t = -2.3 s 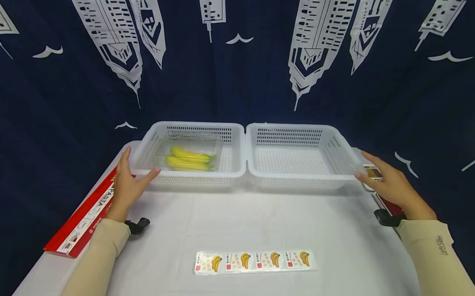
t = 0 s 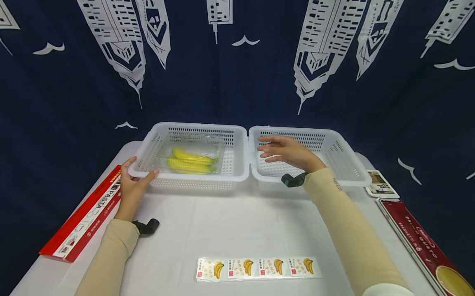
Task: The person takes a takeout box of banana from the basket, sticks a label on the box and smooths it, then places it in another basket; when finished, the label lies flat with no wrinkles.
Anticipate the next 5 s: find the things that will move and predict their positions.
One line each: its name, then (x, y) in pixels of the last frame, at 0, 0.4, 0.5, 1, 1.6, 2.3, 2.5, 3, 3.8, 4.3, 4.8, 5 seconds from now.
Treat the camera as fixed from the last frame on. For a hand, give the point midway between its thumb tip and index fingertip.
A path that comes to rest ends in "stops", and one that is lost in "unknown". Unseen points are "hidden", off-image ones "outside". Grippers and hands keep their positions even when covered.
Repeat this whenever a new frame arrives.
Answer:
clear plastic box of bananas: (191, 156) (191, 156) (191, 156) (191, 156) (191, 156) (190, 156) (191, 155) (192, 156) (201, 149) (213, 145) (226, 153) (232, 157)
right hand: (267, 147) (253, 146) (249, 145) (232, 143) (220, 145) (217, 145) (215, 144) (214, 142) (230, 136) (249, 134) (264, 141) (270, 147)

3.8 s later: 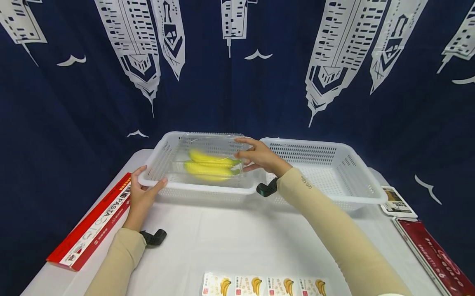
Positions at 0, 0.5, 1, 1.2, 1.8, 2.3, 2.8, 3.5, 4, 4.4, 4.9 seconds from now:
clear plastic box of bananas: (210, 160) (222, 156) (235, 164) (242, 169) (260, 190) (267, 209) (268, 231) (270, 238) (269, 232) stops
left hand: (160, 174) (160, 174) (160, 173) (160, 174) (160, 174) (160, 173) (159, 173) (159, 173) (159, 172) (154, 173) (166, 182)
right hand: (240, 148) (259, 146) (275, 154) (281, 160) (302, 180) (313, 198) (315, 220) (309, 227) (307, 221) (310, 219) (315, 221)

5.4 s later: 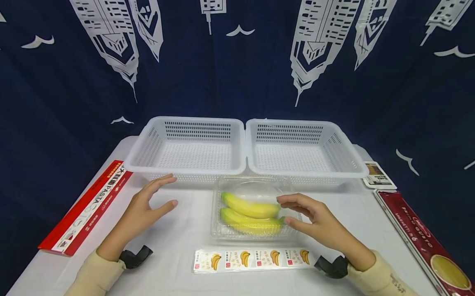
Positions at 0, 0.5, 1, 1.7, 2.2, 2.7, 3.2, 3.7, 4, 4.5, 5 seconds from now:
banana sticker label: (209, 261) (209, 261) (209, 261) (209, 261) (210, 254) (210, 254) (214, 258) (216, 260) (219, 262) (218, 265) (218, 256)
left hand: (182, 191) (198, 212) (209, 236) (204, 262) (201, 257) (208, 260) (216, 265) (214, 265) (208, 263) (203, 255) (201, 226)
right hand: (286, 210) (273, 224) (260, 247) (237, 273) (230, 268) (222, 269) (221, 271) (226, 267) (232, 263) (240, 264) (238, 268)

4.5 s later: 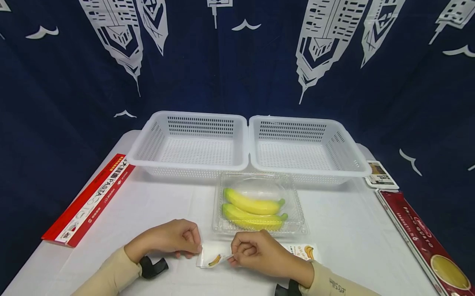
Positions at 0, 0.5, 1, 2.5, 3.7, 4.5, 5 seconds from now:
banana sticker label: (220, 260) (220, 251) (223, 242) (252, 194) (260, 194) stops
left hand: (204, 249) (203, 221) (211, 193) (233, 191) stops
right hand: (241, 259) (239, 263) (240, 249) (262, 198) (270, 190) (266, 194) (264, 195)

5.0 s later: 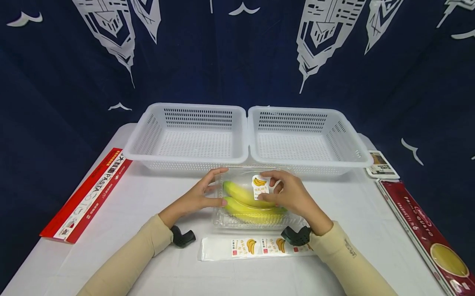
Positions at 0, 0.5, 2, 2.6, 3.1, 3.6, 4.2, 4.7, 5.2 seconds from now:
clear plastic box of bananas: (258, 200) (258, 200) (258, 200) (260, 199) (260, 204) (261, 211) (275, 192) (282, 159) (289, 141)
banana sticker label: (260, 187) (260, 187) (260, 187) (261, 187) (261, 191) (265, 199) (277, 179) (284, 147) (292, 128)
left hand: (233, 185) (233, 184) (232, 185) (232, 186) (231, 190) (232, 196) (238, 178) (244, 149) (256, 129)
right hand: (265, 187) (283, 182) (388, 152) (367, 156) stops

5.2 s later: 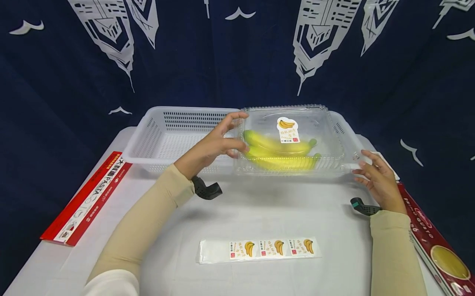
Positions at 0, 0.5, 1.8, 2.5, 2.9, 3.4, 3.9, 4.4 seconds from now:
clear plastic box of bananas: (286, 143) (291, 130) (299, 138) (296, 142) stops
banana sticker label: (288, 130) (292, 116) (303, 125) (300, 132) stops
left hand: (253, 131) (262, 119) (281, 122) (281, 125) (281, 125) (283, 129) (285, 130) (284, 152)

